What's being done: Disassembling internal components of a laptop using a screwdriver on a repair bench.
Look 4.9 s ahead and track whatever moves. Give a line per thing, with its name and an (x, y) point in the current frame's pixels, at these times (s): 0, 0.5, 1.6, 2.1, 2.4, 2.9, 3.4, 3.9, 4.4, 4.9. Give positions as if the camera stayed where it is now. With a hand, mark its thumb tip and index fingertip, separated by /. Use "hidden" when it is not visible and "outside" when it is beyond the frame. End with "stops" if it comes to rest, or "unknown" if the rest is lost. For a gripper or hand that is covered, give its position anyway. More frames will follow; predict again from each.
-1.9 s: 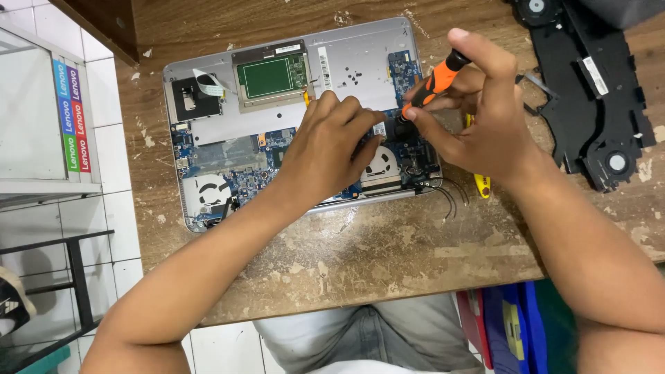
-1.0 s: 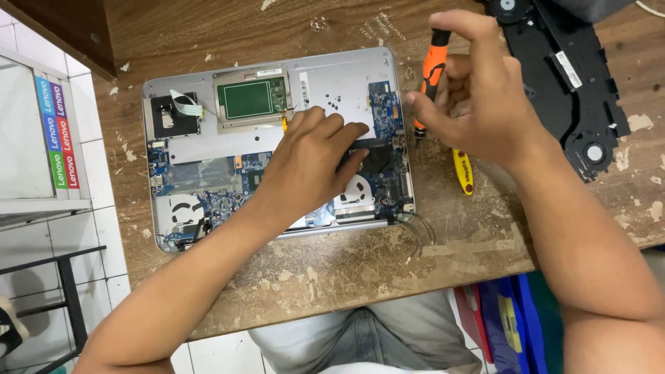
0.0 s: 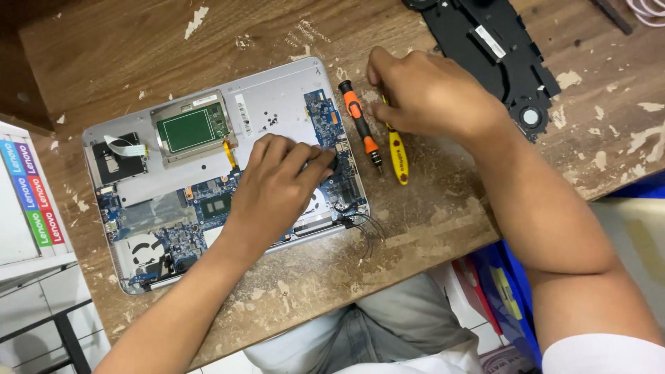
orange and black screwdriver: (359, 122) (359, 122) (359, 122) (359, 122) (359, 122) (351, 122) (344, 103) (326, 98) (322, 102) (319, 105)
yellow tweezers: (395, 143) (402, 134) (326, 151) (329, 127) (389, 135) (364, 120) stops
opened silver laptop chassis: (224, 175) (226, 173) (225, 172) (226, 171) (226, 173) (221, 177) (217, 189) (213, 202) stops
left hand: (329, 169)/(327, 152) (319, 163)/(330, 150) (326, 173)/(307, 152) (328, 172)/(306, 147) (328, 171)/(309, 148) (326, 170)/(305, 159) (324, 186)/(299, 183) (322, 211)/(292, 200) (327, 214)/(295, 197) (327, 211)/(297, 197)
right hand: (374, 109)/(382, 84) (395, 124)/(371, 103) (344, 144)/(338, 152) (347, 122)/(348, 123) (368, 98)/(364, 79) (353, 123)/(346, 83) (360, 121)/(324, 58) (336, 106)/(315, 55) (334, 111)/(307, 67) (322, 114)/(305, 70)

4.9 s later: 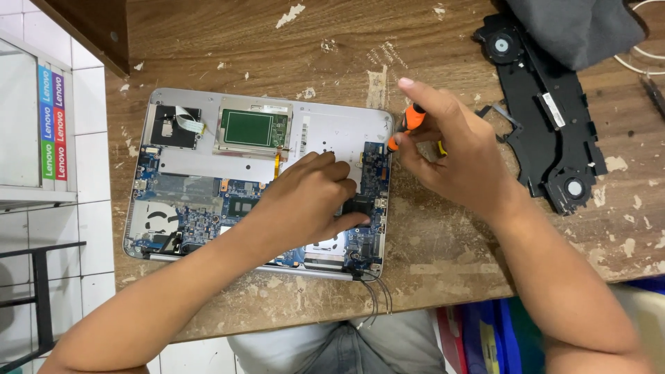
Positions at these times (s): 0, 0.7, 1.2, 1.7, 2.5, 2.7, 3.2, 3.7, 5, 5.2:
orange and black screwdriver: (408, 124) (403, 130) (408, 124) (409, 121) (400, 129) (402, 132) (401, 137) (413, 140) (416, 123) (414, 122)
left hand: (366, 223)/(340, 202) (368, 221)/(344, 208) (370, 217)/(355, 201) (369, 218)/(357, 198) (369, 216)/(355, 199) (369, 216)/(356, 198) (371, 218)/(357, 198) (384, 152)/(374, 131) (396, 125)/(427, 98) (398, 127)/(427, 97)
right hand: (397, 132)/(405, 90) (391, 132)/(403, 95) (388, 138)/(410, 88) (380, 133)/(421, 74) (379, 133)/(403, 84) (381, 132)/(404, 88) (380, 138)/(398, 99) (392, 151)/(398, 88) (394, 146)/(400, 128) (401, 146)/(393, 132)

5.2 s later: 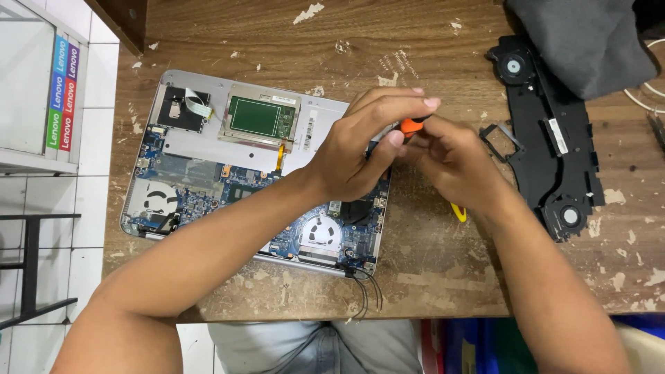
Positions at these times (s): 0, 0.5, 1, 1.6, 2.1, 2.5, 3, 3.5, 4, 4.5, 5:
left hand: (397, 133)/(428, 107) (400, 134)/(428, 108) (401, 137)/(432, 112) (399, 133)/(430, 106) (401, 138)/(432, 112) (403, 141)/(438, 117) (402, 139)/(436, 116) (404, 138)/(440, 117) (403, 139)/(438, 115) (400, 134)/(434, 111) (404, 137)/(438, 115)
right hand: (400, 154)/(394, 138) (401, 151)/(400, 138) (401, 153)/(397, 130) (409, 150)/(399, 138) (400, 157)/(400, 134) (407, 152)/(406, 151) (406, 150)/(406, 135) (414, 152)/(407, 144) (411, 152)/(406, 140) (397, 160)/(396, 141) (404, 160)/(399, 144)

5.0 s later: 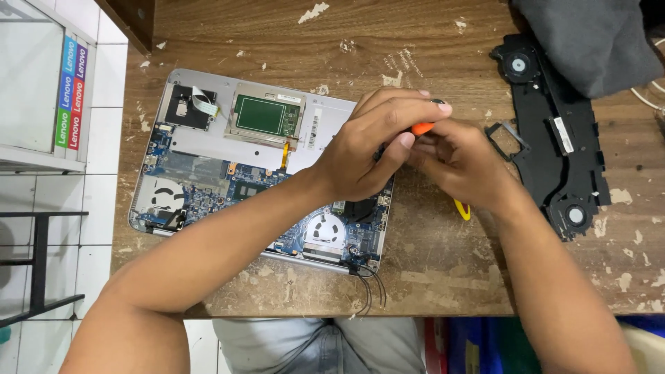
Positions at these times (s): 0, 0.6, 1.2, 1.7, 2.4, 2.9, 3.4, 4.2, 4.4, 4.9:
left hand: (407, 135)/(441, 114) (411, 128)/(438, 106) (420, 137)/(434, 106) (411, 138)/(436, 112) (412, 139)/(436, 113) (411, 138)/(436, 102) (413, 141)/(440, 103) (418, 147)/(447, 112) (418, 134)/(442, 109) (415, 140)/(436, 115)
right hand: (408, 158)/(402, 143) (401, 144)/(407, 123) (418, 138)/(413, 134) (412, 146)/(404, 128) (407, 147)/(408, 135) (399, 152)/(405, 123) (398, 152)/(405, 125) (414, 149)/(407, 142) (401, 141)/(406, 122) (411, 151)/(395, 142)

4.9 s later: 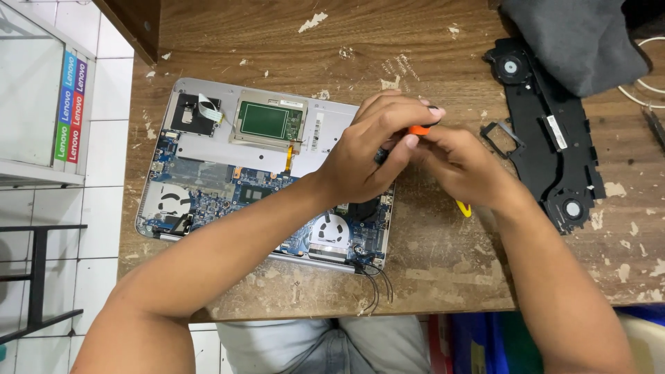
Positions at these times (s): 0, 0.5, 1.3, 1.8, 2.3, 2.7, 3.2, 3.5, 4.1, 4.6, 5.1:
right hand: (413, 151)/(397, 143) (410, 149)/(399, 137) (402, 154)/(401, 141) (409, 154)/(406, 145) (401, 149)/(414, 140) (394, 156)/(396, 134) (400, 154)/(398, 139) (404, 147)/(387, 137) (406, 145)/(392, 134) (405, 148)/(392, 133) (405, 149)/(411, 143)

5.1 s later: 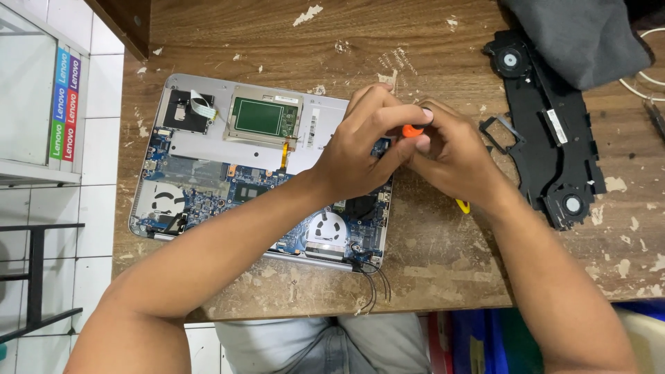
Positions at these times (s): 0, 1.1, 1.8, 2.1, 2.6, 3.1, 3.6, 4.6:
left hand: (419, 140)/(424, 114) (416, 141)/(432, 107) (411, 141)/(428, 104) (409, 142)/(428, 108) (407, 143)/(430, 107) (406, 141)/(428, 102) (409, 141)/(431, 103) (410, 140)/(434, 103)
right hand: (403, 145)/(408, 139) (405, 139)/(400, 121) (407, 141)/(408, 126) (393, 144)/(399, 122) (399, 144)/(406, 120) (394, 149)/(400, 130) (403, 141)/(391, 125) (406, 139)/(397, 130)

